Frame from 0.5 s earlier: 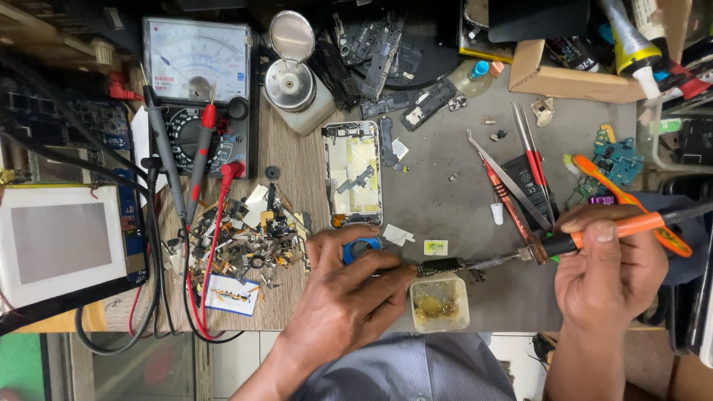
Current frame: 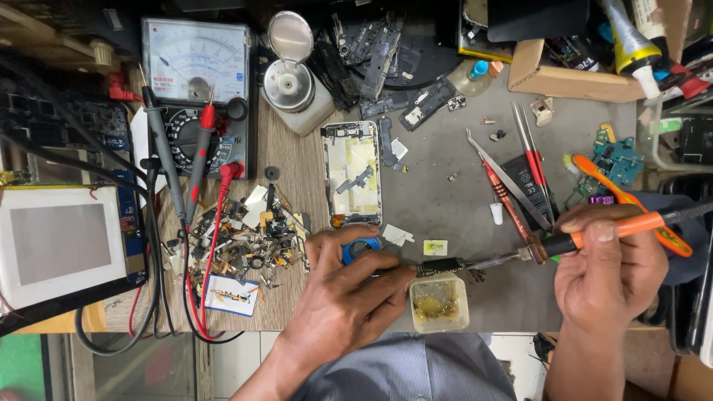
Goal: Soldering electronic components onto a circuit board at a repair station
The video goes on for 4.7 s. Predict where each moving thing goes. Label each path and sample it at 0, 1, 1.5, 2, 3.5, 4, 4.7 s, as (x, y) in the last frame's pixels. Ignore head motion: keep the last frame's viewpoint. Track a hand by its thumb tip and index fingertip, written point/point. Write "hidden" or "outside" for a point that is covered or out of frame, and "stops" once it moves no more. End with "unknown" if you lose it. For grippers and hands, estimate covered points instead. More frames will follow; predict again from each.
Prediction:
orange-handled soldering iron: (579, 238) (579, 239) (581, 238) (580, 239) (578, 238) (605, 242) (622, 245)
right hand: (607, 225)/(584, 229) (604, 225)/(582, 227) (606, 224)/(585, 228) (607, 225)/(585, 227) (602, 222)/(578, 228) (650, 229)/(609, 227) (672, 236)/(629, 235)

